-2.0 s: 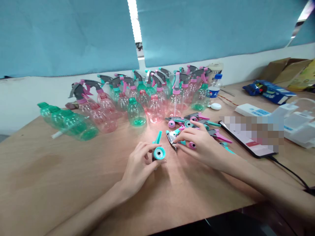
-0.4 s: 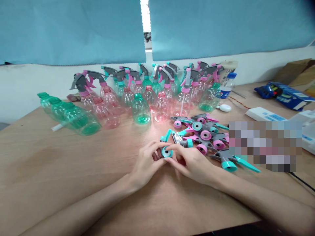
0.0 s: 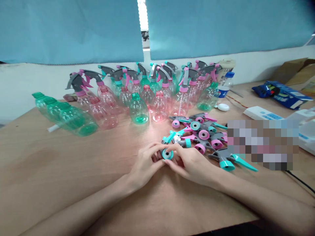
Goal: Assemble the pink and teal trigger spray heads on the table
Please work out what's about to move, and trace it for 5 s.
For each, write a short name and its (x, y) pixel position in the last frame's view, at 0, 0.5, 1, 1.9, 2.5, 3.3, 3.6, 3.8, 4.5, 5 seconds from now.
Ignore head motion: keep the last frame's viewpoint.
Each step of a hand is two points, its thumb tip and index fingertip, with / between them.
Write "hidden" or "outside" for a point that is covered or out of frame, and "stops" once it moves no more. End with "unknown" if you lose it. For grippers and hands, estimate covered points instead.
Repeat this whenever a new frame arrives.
right hand: (168, 159)/(166, 153) (166, 163)/(163, 153) (166, 161)/(172, 164) (169, 155)/(177, 162) (171, 153)/(177, 162) (176, 157)/(172, 155) (176, 158)/(172, 154) (176, 158)/(171, 154) (172, 157)/(168, 154) (171, 157)/(169, 154)

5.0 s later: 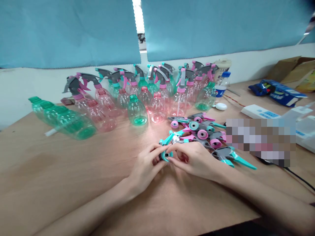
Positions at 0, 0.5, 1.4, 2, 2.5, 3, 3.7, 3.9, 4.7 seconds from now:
teal and gray trigger spray head: (164, 153) (164, 154) (164, 152) (164, 152) (163, 150) (163, 152) (160, 155) (142, 151) (109, 147)
white ring gasket: (166, 155) (166, 157) (167, 154) (167, 155) (165, 152) (165, 154) (163, 156) (144, 150) hidden
left hand: (167, 159)/(172, 150) (166, 161)/(172, 148) (167, 160)/(172, 146) (168, 160)/(172, 146) (166, 157)/(170, 146) (167, 159)/(171, 147) (164, 160)/(167, 147) (147, 155)/(148, 143) (145, 154)/(145, 146)
right hand: (170, 158)/(168, 155) (170, 158)/(168, 159) (173, 155)/(169, 157) (176, 155)/(171, 154) (172, 160)/(165, 159) (172, 155)/(169, 154) (170, 166)/(165, 156) (171, 163)/(167, 153) (187, 132)/(183, 134)

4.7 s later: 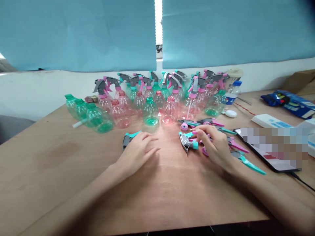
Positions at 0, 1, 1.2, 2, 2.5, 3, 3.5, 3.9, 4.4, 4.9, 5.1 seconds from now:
teal and gray trigger spray head: (187, 142) (169, 153) (169, 154) (171, 155) (173, 158) (172, 158) (170, 154) stops
white ring gasket: hidden (172, 155) (172, 155) (174, 156) (177, 160) (177, 157) (177, 153) (177, 155) stops
left hand: (158, 148)/(158, 141) (172, 159)/(173, 150) (173, 158)/(174, 152) (176, 161)/(177, 151) (175, 164)/(178, 159) (174, 161)/(179, 157) (174, 158)/(175, 151) stops
right hand: (198, 131)/(194, 134) (181, 157)/(178, 155) (181, 158)/(175, 153) (180, 161)/(175, 157) (182, 163)/(179, 162) (184, 167)/(177, 166) (179, 160)/(181, 162) (178, 158)/(179, 156) (182, 155)/(174, 153) (183, 160)/(181, 159) (182, 161)/(178, 158)

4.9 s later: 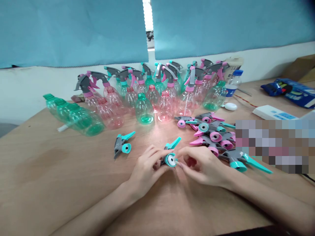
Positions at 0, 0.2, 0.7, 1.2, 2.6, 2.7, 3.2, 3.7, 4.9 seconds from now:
teal and gray trigger spray head: (168, 157) (168, 158) (168, 158) (168, 158) (171, 160) (170, 160) (167, 156) (168, 158) (159, 149)
white ring gasket: (171, 160) (174, 160) (172, 160) (172, 161) hidden hidden (170, 158) hidden (161, 149)
left hand: (171, 165)/(174, 153) (171, 164)/(174, 153) (173, 166)/(175, 154) (171, 165)/(176, 155) (173, 166)/(179, 157) (171, 165)/(179, 157) (170, 163)/(174, 150) (171, 165)/(176, 154) (163, 153)/(162, 145)
right hand: (181, 164)/(178, 163) (180, 164)/(175, 162) (180, 165)/(174, 161) (182, 165)/(174, 159) (179, 163)/(173, 163) (177, 162)/(172, 161) (178, 165)/(172, 160) (177, 163)/(175, 160) (180, 162)/(181, 164)

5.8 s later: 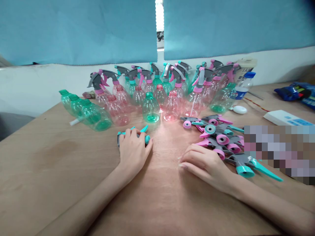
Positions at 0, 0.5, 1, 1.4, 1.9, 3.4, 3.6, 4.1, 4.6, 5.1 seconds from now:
pink and gray trigger spray head: (189, 123) (189, 123) (194, 124) (184, 141) (180, 139) (179, 150) (180, 151) (179, 151) (180, 153) (175, 147)
white ring gasket: hidden hidden hidden hidden (181, 140) (180, 154) (182, 155) (183, 156) (184, 156) (186, 151)
left hand: (150, 139)/(146, 138) (183, 146)/(186, 141) (192, 130)/(191, 128) (190, 154)/(189, 139) (180, 144)/(183, 140) (179, 156)/(185, 149) (178, 157)/(186, 152) (181, 159)/(186, 156) (182, 160)/(188, 155) (178, 154)/(182, 146)
right hand: (183, 168)/(182, 167) (215, 127)/(207, 125) (207, 125)/(204, 123) (206, 126)/(203, 125) (194, 141)/(189, 144) (186, 158)/(181, 153) (186, 159)/(183, 156) (188, 154)/(182, 156) (188, 153)/(183, 156) (191, 152)/(189, 156)

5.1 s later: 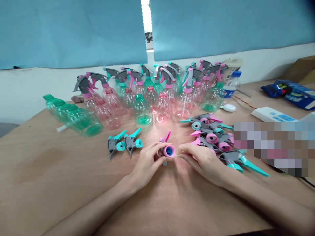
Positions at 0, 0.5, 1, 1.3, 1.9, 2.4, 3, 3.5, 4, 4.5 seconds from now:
pink and gray trigger spray head: (166, 150) (164, 146) (163, 145) (157, 138) (161, 146) (166, 152) (169, 155) stops
white ring gasket: (177, 154) (176, 150) (173, 159) (172, 158) (176, 151) (174, 154) stops
left hand: (170, 156)/(173, 149) (167, 153)/(168, 144) (167, 151)/(165, 142) (160, 143)/(159, 136) (164, 150)/(164, 144) (171, 157)/(172, 149) (173, 159)/(174, 150) stops
right hand: (181, 155)/(180, 158) (181, 149)/(180, 153) (177, 159)/(174, 160) (176, 162)/(172, 160) (178, 153)/(175, 150) (179, 154)/(176, 154) (182, 153)/(174, 149) (184, 153)/(179, 150) (183, 158)/(178, 151) (181, 160)/(173, 151)

